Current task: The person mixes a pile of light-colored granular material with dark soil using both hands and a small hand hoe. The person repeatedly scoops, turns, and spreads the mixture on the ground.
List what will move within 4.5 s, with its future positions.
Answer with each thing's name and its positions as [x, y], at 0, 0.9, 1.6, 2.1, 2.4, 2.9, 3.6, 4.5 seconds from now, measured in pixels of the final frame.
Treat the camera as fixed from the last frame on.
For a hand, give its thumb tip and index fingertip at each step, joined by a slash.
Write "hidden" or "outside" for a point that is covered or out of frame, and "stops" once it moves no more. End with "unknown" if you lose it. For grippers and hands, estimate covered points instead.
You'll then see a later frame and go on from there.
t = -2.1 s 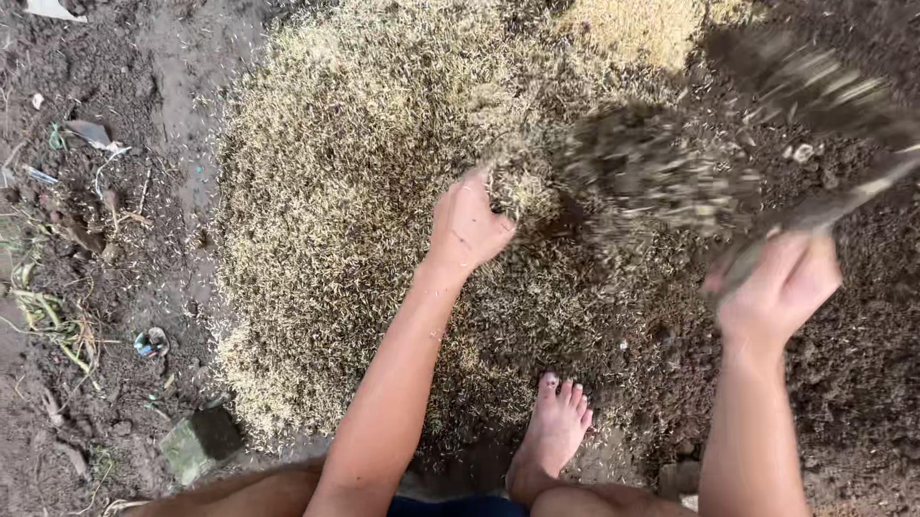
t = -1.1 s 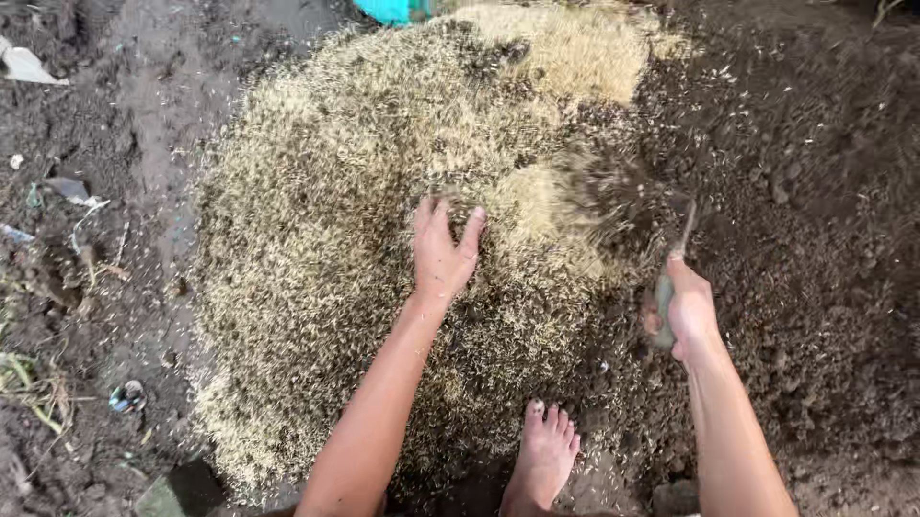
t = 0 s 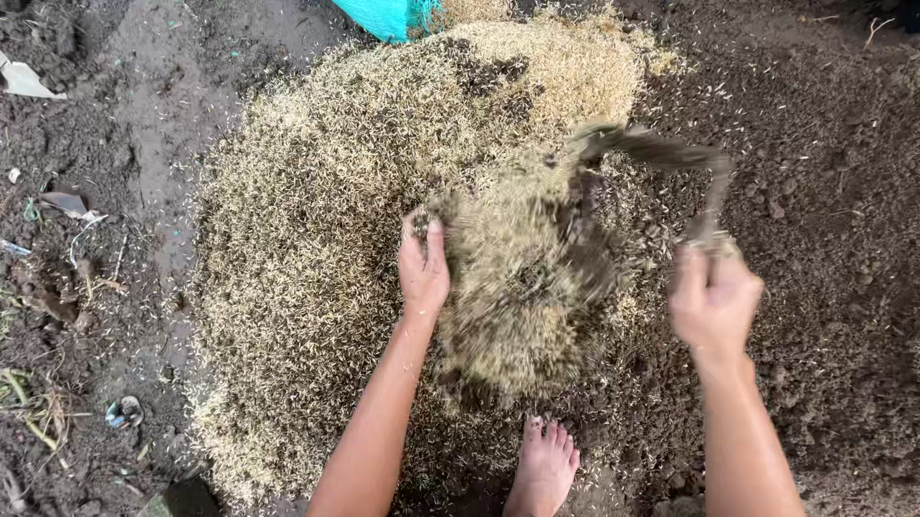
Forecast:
small hand hoe: [714, 201] [673, 319] [710, 306] [666, 321] [647, 327] [623, 335] [636, 371] [699, 324]
pile of rice husks mixed with soil: [417, 258] [342, 351] [408, 327] [329, 509] [329, 509] [329, 509] [479, 260] [428, 286]
left hand: [436, 229]/[436, 215] [467, 238]/[460, 223] [458, 252]/[446, 235] [373, 226]/[355, 210] [325, 261]/[339, 259] [462, 302]/[430, 275] [490, 315]/[437, 279] [517, 295]/[474, 257]
right hand: [694, 255]/[682, 274] [669, 332]/[645, 351] [665, 332]/[651, 331] [639, 342]/[627, 360] [625, 376]/[606, 394] [623, 340]/[611, 364] [631, 383]/[619, 401] [668, 350]/[652, 354]

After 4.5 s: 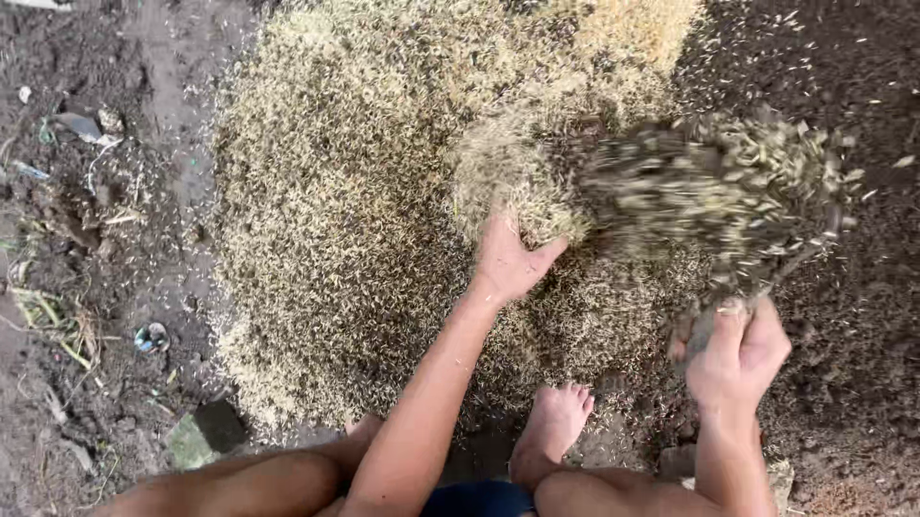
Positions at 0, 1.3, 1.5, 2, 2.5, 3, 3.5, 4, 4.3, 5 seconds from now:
small hand hoe: [783, 266] [760, 297] stops
pile of rice husks mixed with soil: [453, 208] [470, 200] [470, 200] [470, 200] [470, 200] [470, 200] [470, 200] [471, 203] [473, 174] [460, 100]
short yellow-green stalk: hidden hidden hidden [511, 119] [617, 187] [475, 227] [310, 230] stops
left hand: [556, 239]/[511, 196] [483, 207]/[485, 199] [480, 196]/[480, 185] [487, 146]/[483, 134] [585, 219]/[587, 215] [534, 223]/[533, 218] [242, 203]/[227, 179] [518, 202]/[467, 167] [528, 205]/[478, 156] [515, 178]/[512, 184]
right hand: [735, 302]/[713, 307] [701, 255]/[703, 253] [663, 248]/[661, 247] [644, 254]/[638, 251] [579, 245]/[573, 255] [566, 264]/[568, 246] [721, 196]/[733, 174] [721, 131]/[737, 117] [707, 132]/[722, 128] [716, 145]/[699, 149]

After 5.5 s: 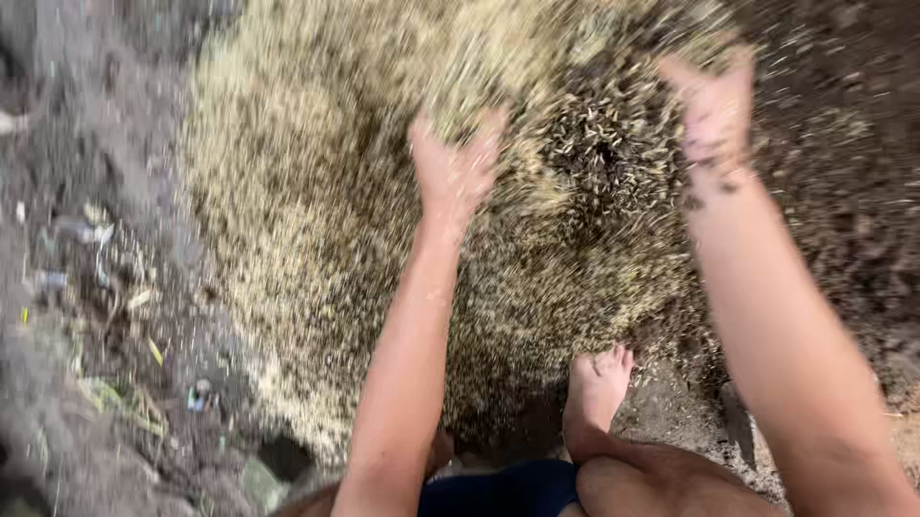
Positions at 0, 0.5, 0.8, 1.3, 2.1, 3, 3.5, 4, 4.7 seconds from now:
pile of rice husks mixed with soil: [446, 194] [434, 270] [439, 260] [434, 261] [402, 288] [430, 269] [434, 273] [429, 270] [403, 288]
left hand: [491, 126]/[463, 98] [462, 286]/[418, 260] [467, 296]/[423, 272] [483, 294]/[444, 285] [409, 211]/[427, 189] [481, 383]/[435, 362] [462, 345]/[431, 318] [461, 306]/[474, 295] [384, 193]/[416, 173]
right hand: [672, 32]/[716, 1] [642, 267]/[655, 232] [659, 283]/[684, 251] [603, 264]/[602, 257] [611, 137]/[557, 132] [587, 353]/[607, 316] [593, 308]/[583, 294] [544, 227]/[525, 218] [485, 157]/[457, 114]

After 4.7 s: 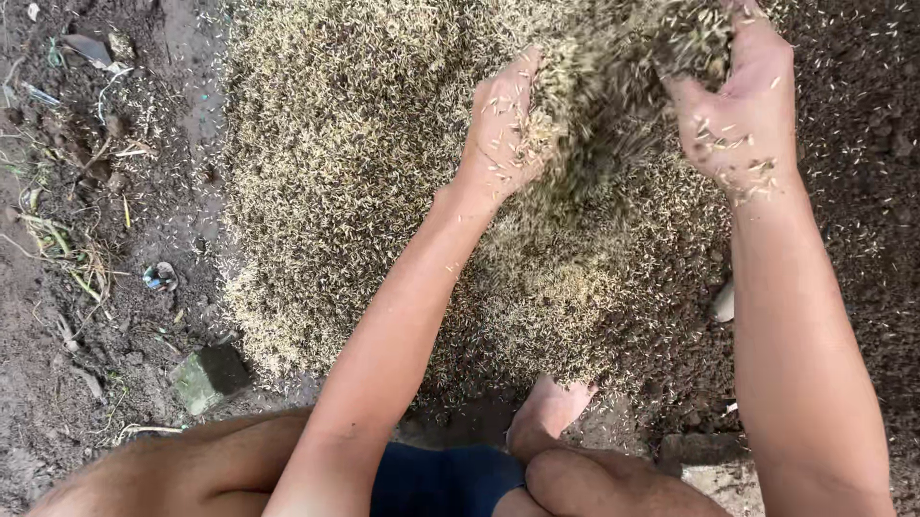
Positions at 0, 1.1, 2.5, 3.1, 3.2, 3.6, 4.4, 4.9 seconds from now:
pile of rice husks mixed with soil: [474, 180] [461, 162] [461, 162] [461, 162] [461, 162] [461, 162] [476, 143] [500, 137]
small dark soil clod: hidden [615, 86] [542, 122] outside hidden hidden hidden hidden
left hand: [527, 60]/[556, 59] [607, 98]/[617, 53] [534, 106]/[540, 103] outside/[36, 114] [137, 99]/[182, 92] [485, 110]/[441, 70] [513, 101]/[484, 100] [522, 120]/[514, 79]
right hand: [681, 65]/outside [630, 123]/[636, 81] [560, 133]/[565, 113] unknown

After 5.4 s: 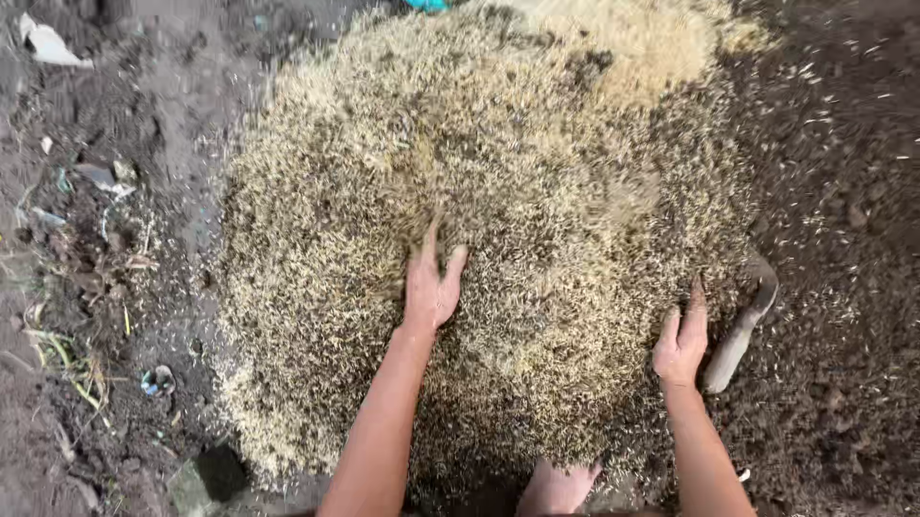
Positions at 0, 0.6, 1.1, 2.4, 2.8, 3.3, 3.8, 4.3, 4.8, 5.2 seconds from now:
pile of rice husks mixed with soil: [482, 244] [494, 246] [476, 235] [470, 230] [473, 262] [469, 261] [455, 270] [470, 245] [473, 267] [459, 264]
left hand: [465, 251]/[433, 223] [495, 232]/[463, 211] [516, 178]/[488, 130] [480, 279]/[464, 264] [479, 185]/[474, 161] [523, 169]/[475, 152] [503, 182]/[489, 158] [473, 219]/[469, 204] [524, 201]/[524, 189] [520, 202]/[520, 198]
right hand: [676, 310]/[699, 285] [631, 265]/[623, 264] [631, 186]/[669, 163] [577, 269]/[552, 256] [694, 193]/[677, 177] [624, 178]/[626, 137] [604, 208]/[597, 165] [550, 221]/[568, 196] [656, 190]/[663, 165] [681, 180]/[690, 169]

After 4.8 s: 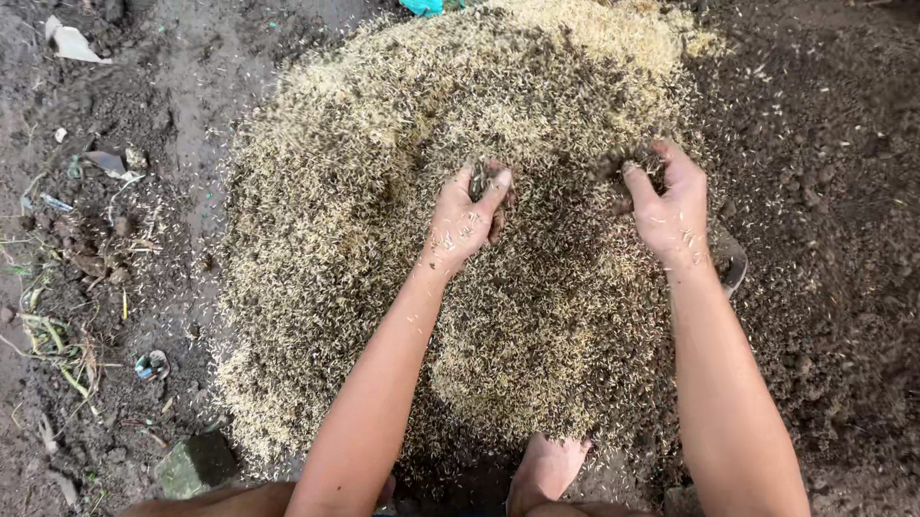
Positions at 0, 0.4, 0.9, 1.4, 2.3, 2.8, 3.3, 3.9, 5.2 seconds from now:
pile of rice husks mixed with soil: [460, 244] [447, 243] [454, 240] [460, 241] [452, 206] [456, 214] [459, 237] [457, 224] [469, 222]
left hand: [507, 180]/[506, 172] [503, 183]/[502, 182] [479, 204]/[476, 196] [455, 245]/[449, 237] [444, 219]/[424, 203] [448, 215]/[433, 208] [457, 211]/[459, 198] [456, 258]/[444, 222] [454, 184]/[458, 169]
right hand: [621, 168]/[625, 149] [641, 164]/[647, 157] [657, 187]/[660, 163] [682, 227]/[702, 213] [642, 108]/[663, 95] [619, 174]/[629, 185] [615, 191]/[614, 194] [617, 268]/[640, 246] [601, 208]/[635, 205]

